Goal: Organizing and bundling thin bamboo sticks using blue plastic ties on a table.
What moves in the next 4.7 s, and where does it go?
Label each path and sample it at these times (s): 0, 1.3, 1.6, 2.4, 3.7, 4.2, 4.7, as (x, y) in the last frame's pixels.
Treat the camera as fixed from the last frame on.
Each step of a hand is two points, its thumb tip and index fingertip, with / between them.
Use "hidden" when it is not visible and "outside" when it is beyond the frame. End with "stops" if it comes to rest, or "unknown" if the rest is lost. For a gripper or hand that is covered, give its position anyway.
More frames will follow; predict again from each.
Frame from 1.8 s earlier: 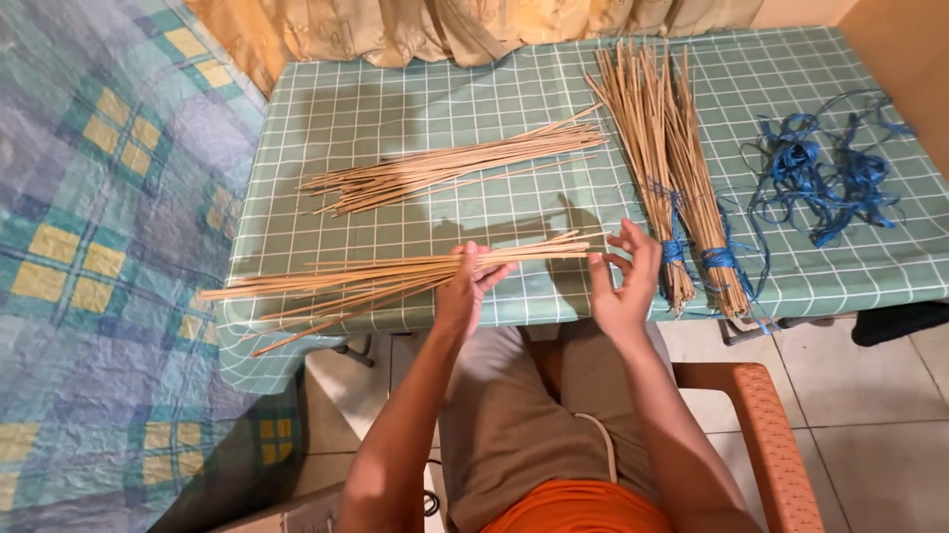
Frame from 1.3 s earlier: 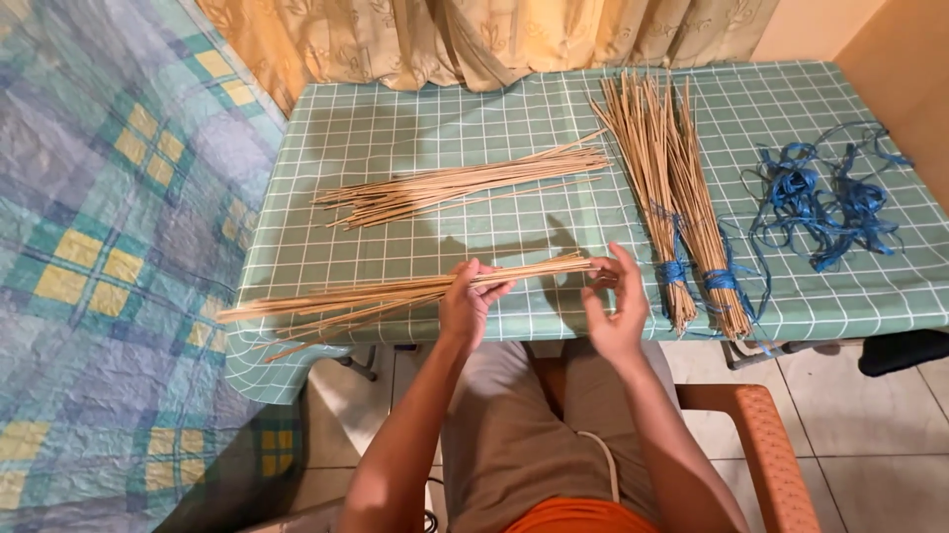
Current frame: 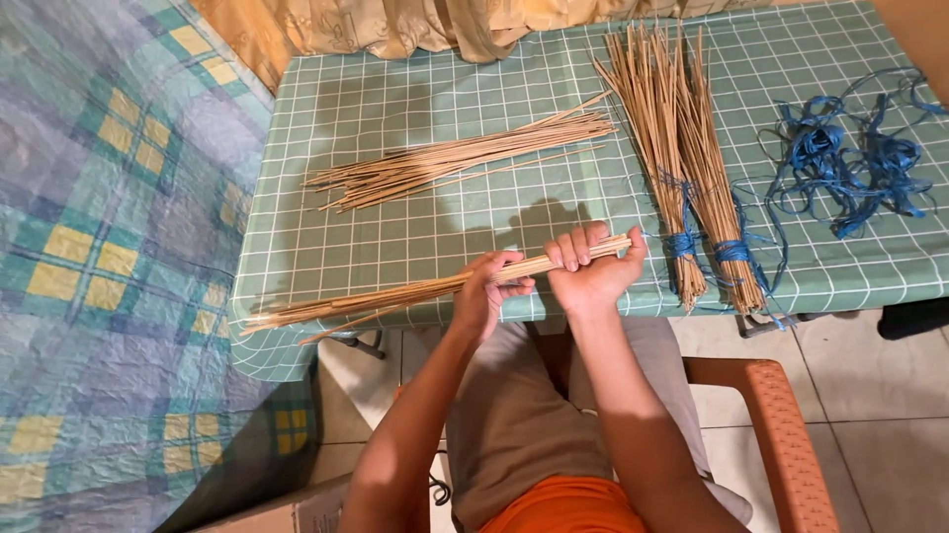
untied bundle of bamboo sticks: (437, 287) (430, 286) (430, 288) (425, 290) (417, 280) (408, 280) (404, 280)
single thin bamboo stick: (522, 163) (522, 163) (522, 163) (522, 163) (522, 163) (522, 163) (475, 166)
left hand: (499, 259)/(517, 256) (496, 253)/(525, 242) (474, 244)/(528, 243) (498, 267)/(493, 220) (478, 262)/(490, 228) (481, 260)/(492, 223) (487, 258)/(497, 222)
right hand: (643, 229)/(600, 250) (627, 242)/(601, 264) (631, 243)/(606, 262) (629, 244)/(603, 266) (648, 194)/(633, 192) (574, 152)/(570, 148) (566, 156)/(567, 158)

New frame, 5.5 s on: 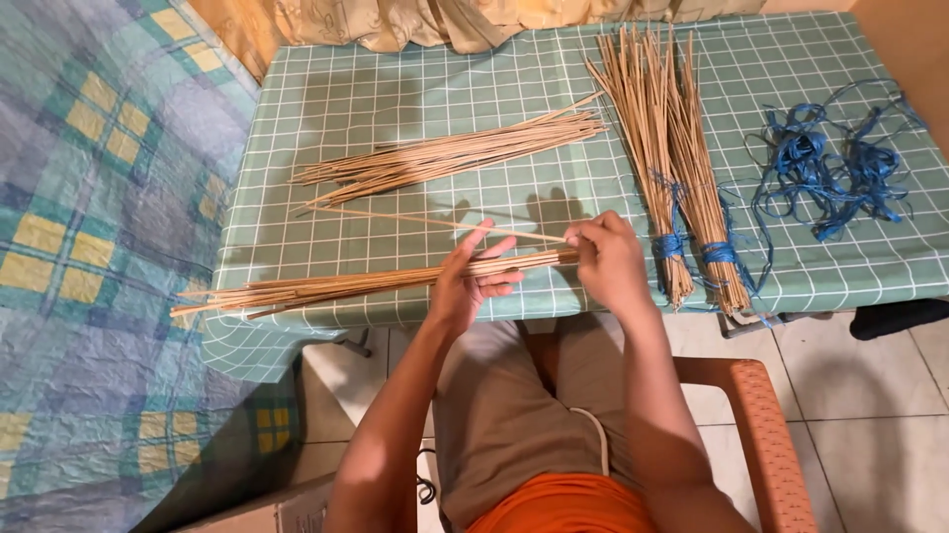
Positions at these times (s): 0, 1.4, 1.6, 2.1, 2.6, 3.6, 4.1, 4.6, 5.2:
untied bundle of bamboo sticks: (393, 281) (389, 277) (389, 278) (381, 282) (384, 282) (378, 280) (369, 278) (376, 284) (394, 281)
small bunch of bamboo sticks: hidden hidden hidden hidden hidden (456, 149) (383, 237) (403, 252) hidden
left hand: (470, 244)/(490, 222) (454, 251)/(461, 217) (454, 249)/(461, 219) (454, 248)/(456, 214) (458, 253)/(462, 221) (457, 250)/(464, 223) (477, 252)/(477, 231) (444, 239)/(448, 225) (459, 244)/(471, 228)
right hand: (576, 239)/(568, 242) (597, 261)/(614, 203) (593, 260)/(602, 209) (577, 260)/(582, 215) (586, 169)/(577, 152) (587, 162)/(585, 160) (541, 254)/(538, 253) (570, 235)/(585, 198) (605, 218)/(625, 226)

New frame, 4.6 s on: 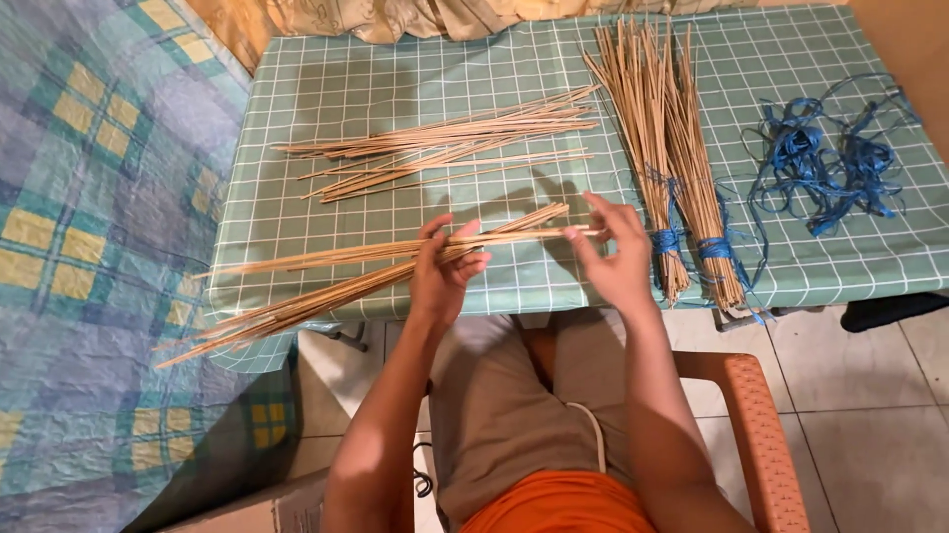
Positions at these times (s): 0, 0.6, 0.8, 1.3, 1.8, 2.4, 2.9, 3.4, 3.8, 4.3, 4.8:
pair of thin bamboo sticks: (482, 166) (482, 166) (482, 166) (482, 166) (482, 166) (482, 166) (482, 166) (482, 166) (482, 166) (472, 176) (441, 138)
left hand: (442, 235)/(446, 221) (457, 240)/(469, 224) (455, 239)/(467, 222) (441, 234)/(453, 218) (444, 237)/(478, 235) (449, 244)/(467, 226) (432, 258)/(448, 248) (456, 242)/(490, 236) (457, 247)/(476, 221) (456, 245)/(473, 217) (456, 242)/(460, 204)
right hand: (569, 232)/(584, 195) (605, 214)/(624, 222) (621, 213)/(618, 220) (580, 246)/(579, 245) (582, 230)/(592, 237) (576, 240)/(578, 223) (565, 239)/(550, 220) (576, 236)/(565, 230) (572, 202)/(566, 201) (564, 169)/(564, 169) (600, 186)/(587, 184)

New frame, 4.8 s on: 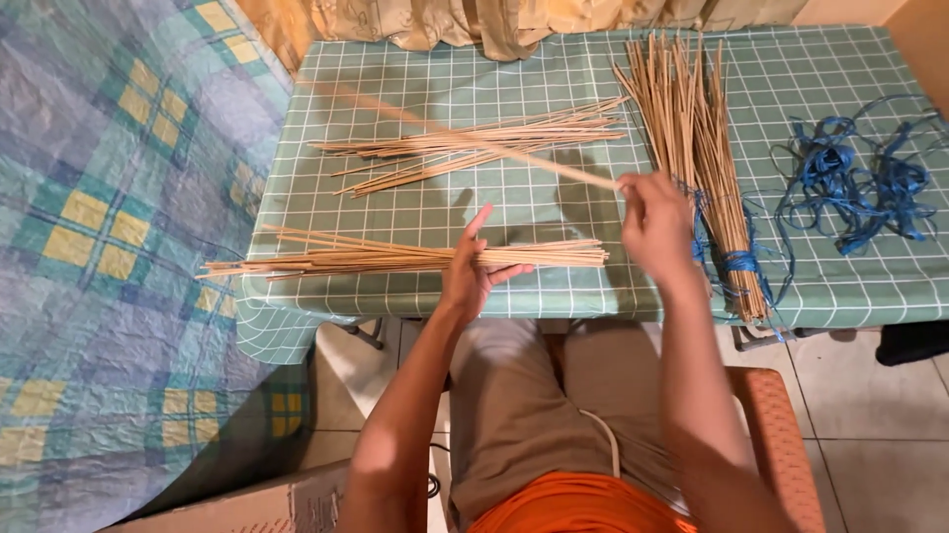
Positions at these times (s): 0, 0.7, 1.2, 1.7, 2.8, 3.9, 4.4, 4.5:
untied bundle of bamboo sticks: (408, 259) (398, 264) (404, 266) (404, 266) (392, 273) (390, 266) (398, 264) (399, 264)
pair of thin bamboo sticks: (474, 141) (435, 252) hidden hidden hidden hidden hidden hidden
few long bamboo sticks: hidden hidden hidden hidden (470, 142) (507, 115) (498, 156) (500, 158)
left hand: (483, 242)/(488, 206) (467, 237)/(479, 239) (474, 234)/(491, 238) (479, 233)/(461, 203) (477, 231)/(467, 213) (480, 230)/(476, 210) stops
right hand: (627, 194)/(614, 191) (622, 237)/(621, 214) (610, 250)/(606, 211) (594, 238)/(597, 226) (605, 135)/(591, 145) (643, 166)/(640, 182) (632, 167)/(633, 170) (632, 174)/(631, 177)

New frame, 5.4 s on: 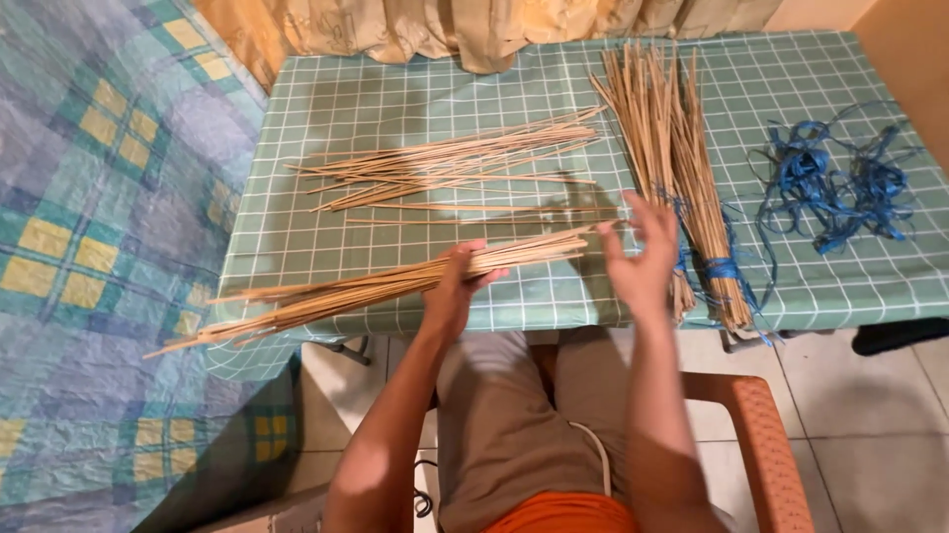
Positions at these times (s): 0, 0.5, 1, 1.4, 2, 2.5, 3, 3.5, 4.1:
untied bundle of bamboo sticks: (385, 284) (372, 289) (378, 288) (382, 289) (404, 289) (405, 304) (398, 297) (415, 288) (403, 288)
tangle of blue plastic ties: (833, 184) (833, 184) (833, 184) (833, 184) (833, 184) (833, 184) (833, 184) (833, 184) (861, 158)
left hand: (466, 247)/(477, 243) (456, 250)/(474, 248) (463, 252)/(476, 253) (464, 246)/(473, 258) (466, 250)/(482, 257) (514, 278)/(525, 270) (477, 272)/(486, 271) (471, 296)/(451, 271) (431, 272)/(441, 268)
right hand: (601, 229)/(623, 196) (554, 273)/(560, 224) (563, 267)/(582, 221) (557, 262)/(562, 229) (538, 277)/(543, 223) (614, 254)/(595, 275) (590, 242)/(581, 243) (868, 140)/(873, 123) outside

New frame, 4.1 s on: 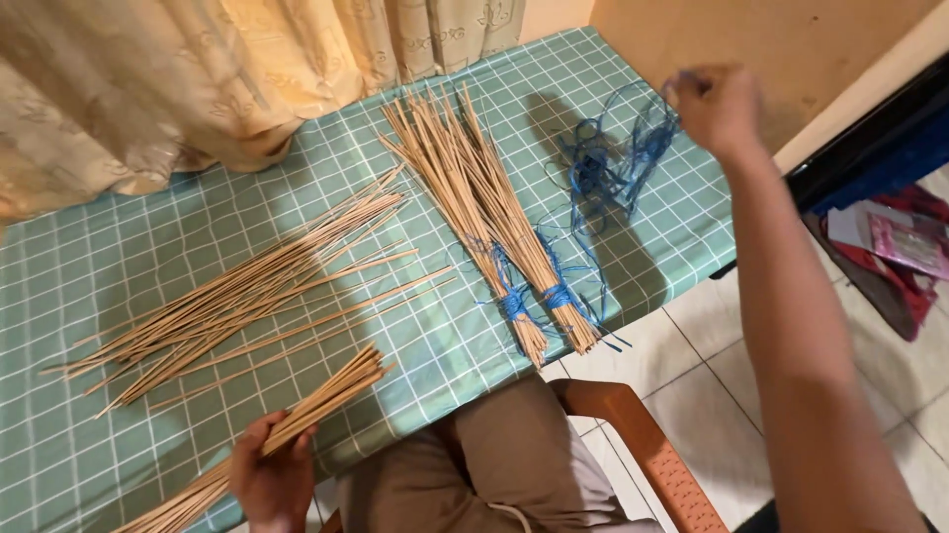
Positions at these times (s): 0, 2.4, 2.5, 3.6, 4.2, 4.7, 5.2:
untied bundle of bamboo sticks: (230, 472) (136, 529) outside outside outside outside outside
blue plastic tie strip: (652, 141) (406, 282) (362, 334) (290, 303) (283, 322) (243, 276) (255, 298)
tangle of blue plastic ties: (615, 160) (444, 347) stops
left hand: (263, 431)/(274, 420) (271, 461)/(300, 449) (242, 452)/(283, 436) (47, 523)/(75, 518) outside outside/(152, 520) outside
right hand: (678, 74)/(669, 87) (323, 187)/(301, 176) (313, 273)/(274, 262) (466, 170)/(460, 168) (452, 181)/(447, 178) (560, 420)/(546, 396) outside

